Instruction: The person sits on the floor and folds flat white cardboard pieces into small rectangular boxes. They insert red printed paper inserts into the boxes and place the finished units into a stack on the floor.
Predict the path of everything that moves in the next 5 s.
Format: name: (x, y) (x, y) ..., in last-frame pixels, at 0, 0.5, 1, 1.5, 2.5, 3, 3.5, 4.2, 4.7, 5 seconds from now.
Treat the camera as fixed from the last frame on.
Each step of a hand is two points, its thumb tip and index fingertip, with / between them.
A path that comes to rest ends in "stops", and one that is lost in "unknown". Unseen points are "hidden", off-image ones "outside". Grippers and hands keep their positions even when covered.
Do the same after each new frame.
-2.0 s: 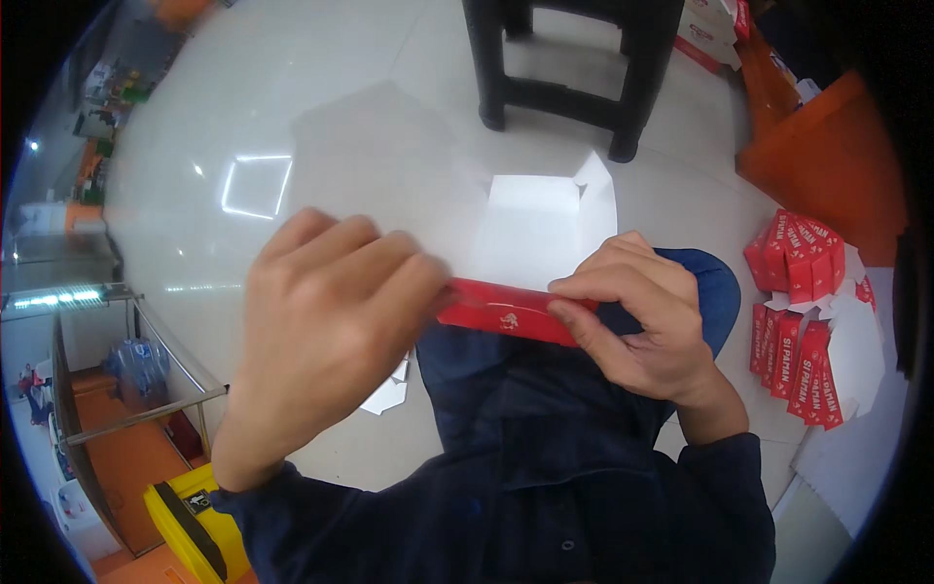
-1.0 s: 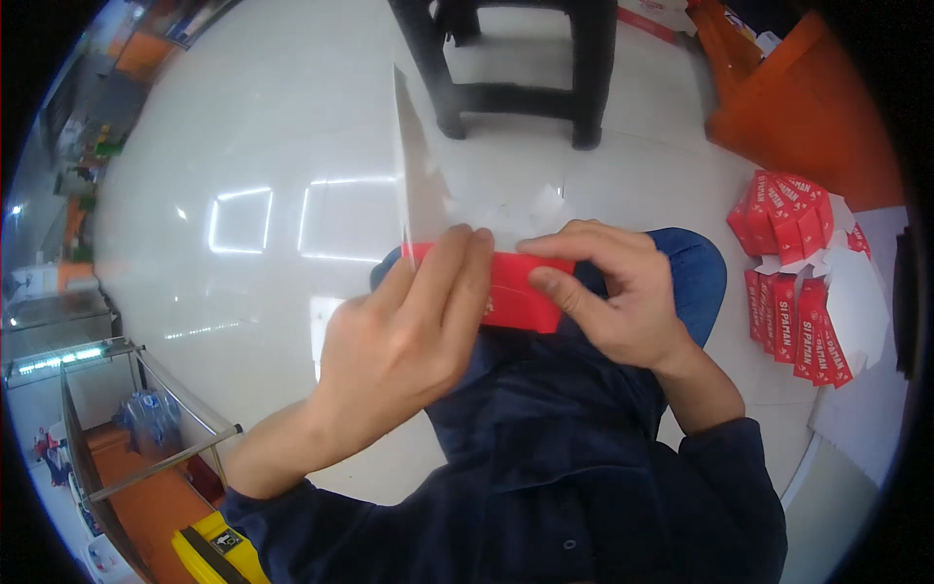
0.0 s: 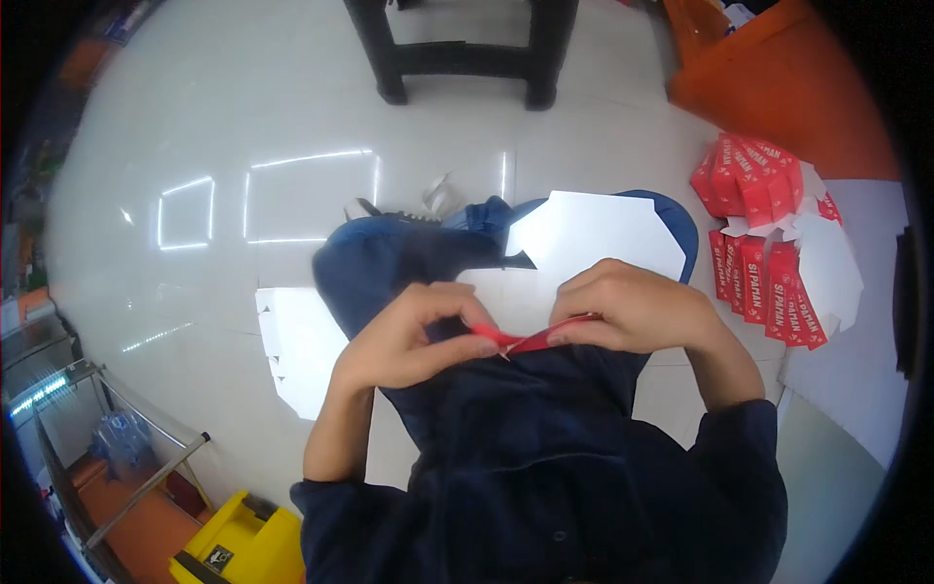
red and white cardboard box: (533, 285) (523, 288) (524, 293) (525, 292) (520, 260) (541, 229) (791, 204) (829, 261) (827, 271) (827, 271)
red and white cardboard box: (306, 350) (306, 350) (306, 350) (306, 350) (306, 350) (306, 350) (306, 350) (306, 350) (279, 366) (279, 375)
left hand: (493, 356)/(498, 341) (508, 318)/(505, 288) (496, 309)/(496, 292) (498, 320)/(497, 305) (489, 289)/(486, 287) (505, 282)/(500, 281) (577, 233)/(584, 154) (315, 319)/(299, 306) (338, 347)/(339, 355) (331, 342)/(333, 354)
right hand: (554, 340)/(561, 333) (542, 330)/(538, 314) (540, 322)/(536, 283) (537, 304)/(534, 266) (547, 290)/(554, 262) (545, 290)/(553, 266) (735, 290)/(779, 276) (837, 317)/(855, 299) (664, 264)/(694, 240) (674, 262)/(703, 237)

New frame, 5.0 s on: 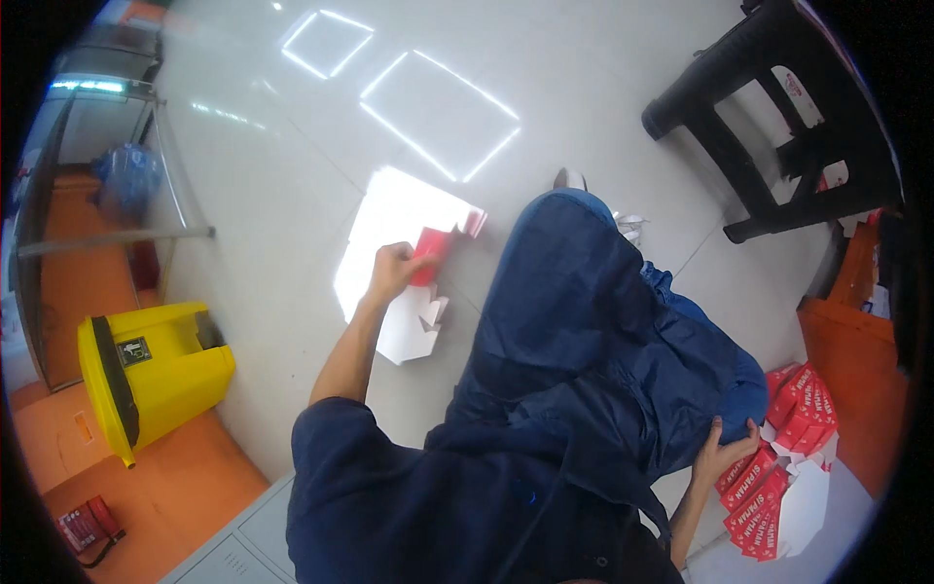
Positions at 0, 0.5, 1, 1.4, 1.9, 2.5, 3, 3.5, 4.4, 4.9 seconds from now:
red and white cardboard box: (401, 255) (583, 258) (714, 305) (862, 366) (832, 396) (834, 409) (814, 378) (821, 385) (777, 389) (766, 402)
red and white cardboard box: (409, 328) (656, 250) (681, 279) (702, 262) (726, 242) stops
left hand: (427, 256)/(417, 266) (529, 324)/(562, 309) (624, 338)/(631, 324) (627, 323)/(643, 307) (702, 365)/(711, 362) (683, 372)/(700, 361) (676, 347)/(676, 345) (675, 369)/(675, 365) (678, 382)/(716, 295) (606, 432)/(611, 426)
right hand: (722, 421)/(751, 420) (666, 320)/(704, 290) (685, 385)/(702, 356) (637, 395)/(660, 344) (729, 417)/(746, 407) (703, 404)/(719, 390) (698, 401)/(709, 398) (692, 405)/(704, 401) (683, 425)/(687, 422) (664, 433)/(655, 425)

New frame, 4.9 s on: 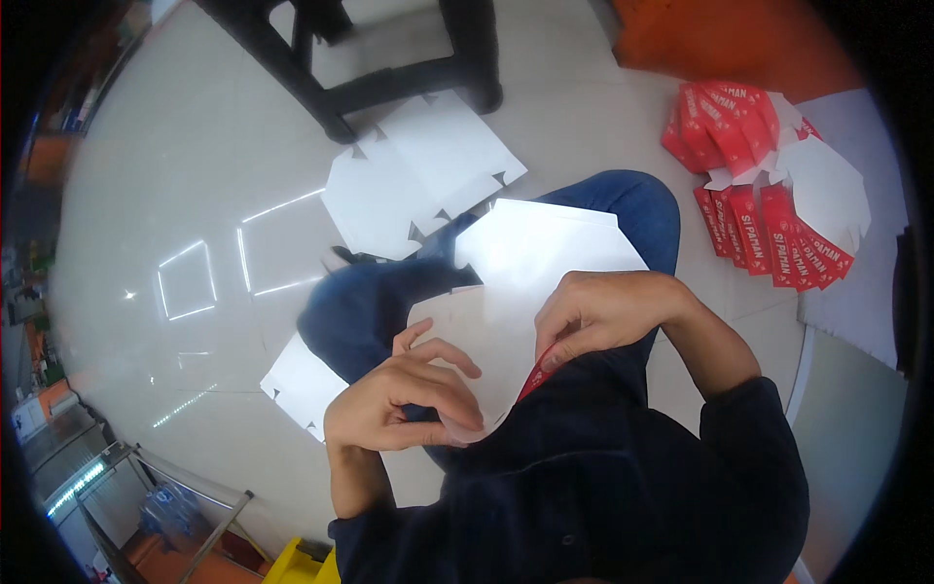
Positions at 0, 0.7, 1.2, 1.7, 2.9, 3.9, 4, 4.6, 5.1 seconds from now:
red and white cardboard box: (504, 321) (487, 313) (476, 294) (490, 267) (689, 127) (660, 146) stops
red and white cardboard box: (420, 175) (420, 175) (420, 175) (420, 175) (428, 162) (394, 149) (388, 151) (320, 210) (314, 347)
left hand: (464, 441)/(462, 434) (474, 346)/(464, 331) (435, 335)/(431, 334) (424, 327)/(420, 332) (467, 217)/(450, 184) (401, 194)/(398, 190) (397, 194)/(396, 188) (306, 243)/(313, 231) (392, 369)/(388, 359)
right hand: (551, 369)/(544, 364) (520, 353)/(514, 343) (522, 288)/(514, 258) (559, 274)/(557, 258) (701, 200)/(711, 173) (512, 178)/(522, 113) (509, 180)/(504, 127) (473, 195)/(461, 144) (471, 323)/(471, 306)

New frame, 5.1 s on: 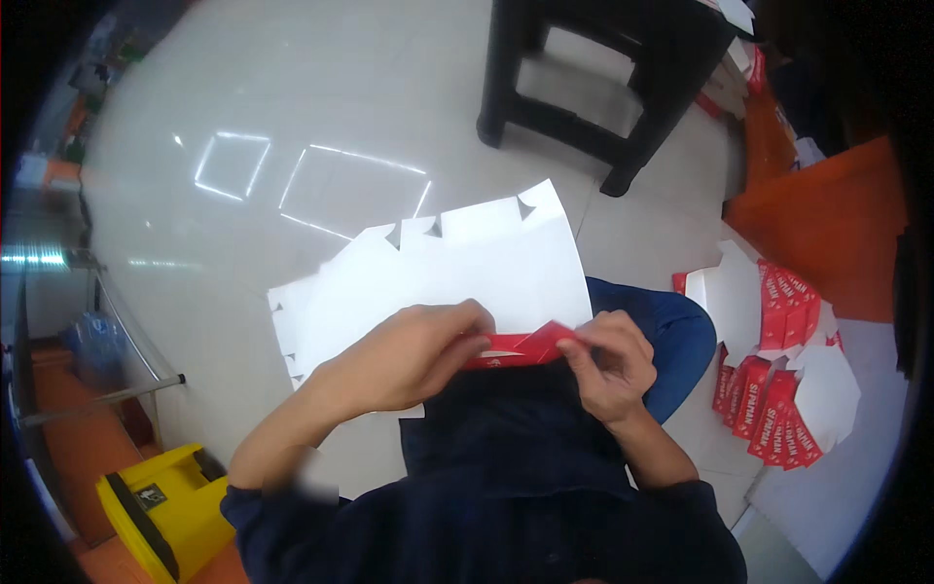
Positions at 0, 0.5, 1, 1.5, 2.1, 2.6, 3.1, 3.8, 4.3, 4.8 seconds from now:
red and white cardboard box: (445, 285) (432, 283) (492, 271) (539, 272) (574, 292) (608, 277) (683, 294) (619, 316) (618, 309) (595, 279)
left hand: (478, 345)/(476, 335) (481, 351)/(485, 341) (408, 313)/(417, 295) (480, 310)/(466, 312) (517, 351)/(535, 320) (514, 352)/(515, 280) (524, 308)/(487, 207) (563, 355)/(574, 335) (565, 342)/(570, 332) (537, 313)/(530, 311)
right hand: (558, 344)/(571, 331) (539, 359)/(549, 346) (570, 345)/(577, 336) (556, 354)/(567, 350) (570, 355)/(581, 349) (645, 318)/(683, 271) (651, 359)/(647, 355) (594, 366)/(585, 352) (609, 363)/(608, 327) (645, 333)/(652, 304)

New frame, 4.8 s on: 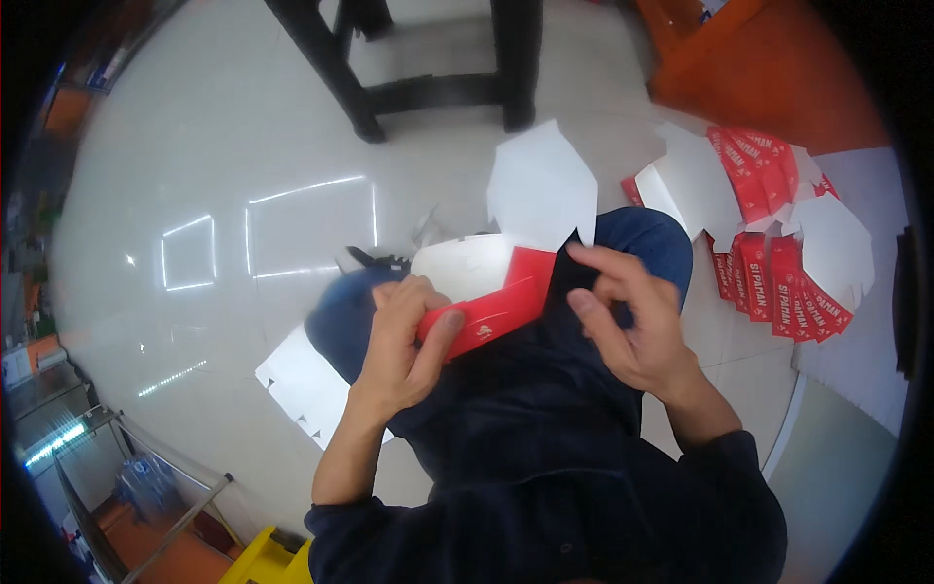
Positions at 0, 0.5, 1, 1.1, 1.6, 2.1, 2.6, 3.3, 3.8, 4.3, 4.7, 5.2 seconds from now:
red and white cardboard box: (496, 263) (501, 281) (525, 276) (518, 273) (754, 165) (689, 190) (681, 189) stops
flat red and white cardboard blank: (309, 385) (309, 385) (309, 385) (309, 385) (309, 385) (309, 385) (314, 399) (316, 421) (326, 396) (337, 397) (359, 390) (351, 403)
red and white cardboard box: hidden hidden hidden hidden hidden hidden hidden hidden (381, 366) (405, 363) (425, 360) (435, 407)
left hand: (459, 319)/(452, 320) (480, 318)/(474, 323) (506, 330)/(492, 335) (509, 330)/(496, 334) (434, 256)/(405, 200) (390, 388)/(355, 381) (358, 349)/(340, 356) (332, 393)/(340, 400) (424, 416)/(415, 421) (418, 376)/(420, 388) (428, 355)/(427, 373) (415, 362)/(416, 357)
right hand: (580, 298)/(576, 261) (555, 318)/(553, 281) (539, 321)/(538, 288) (532, 333)/(529, 293) (731, 250)/(741, 219) (721, 232)/(719, 230) (721, 253)/(718, 241) (699, 282)/(701, 267) (465, 308)/(441, 305) (444, 405)/(427, 374) (451, 364)/(443, 360) (444, 388)/(429, 356)

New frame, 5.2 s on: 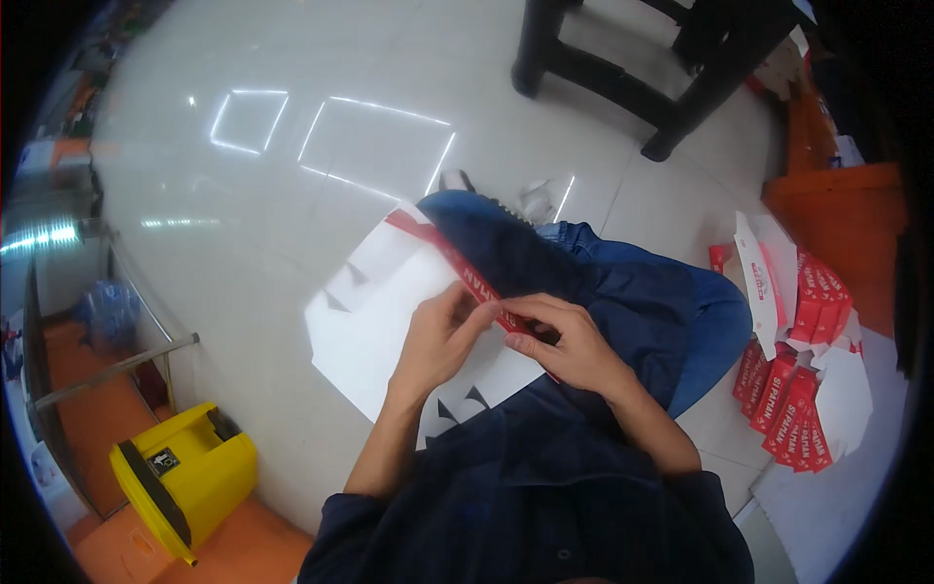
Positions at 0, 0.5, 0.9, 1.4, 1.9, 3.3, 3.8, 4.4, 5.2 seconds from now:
flat red and white cardboard blank: (416, 314) (415, 316) (270, 322) (347, 308) stops
red and white cardboard box: (489, 358) (487, 278) (387, 291) (471, 308) (439, 242) (506, 260) (533, 252) (560, 278) (603, 277)
left hand: (494, 304)/(490, 301) (472, 306)/(479, 304) (254, 353)/(256, 327) (522, 413)/(539, 346) (467, 328)/(469, 318) (396, 277)/(403, 272) (477, 293)/(484, 283) (540, 350)/(596, 304) (533, 312)/(562, 243)
right hand: (510, 343)/(506, 306) (541, 304)/(534, 295) (439, 297)/(446, 286) (592, 361)/(596, 342) (576, 357)/(566, 324) (586, 338)/(595, 329) (591, 343)/(600, 337) (604, 334)/(607, 328) (655, 339)/(705, 243)

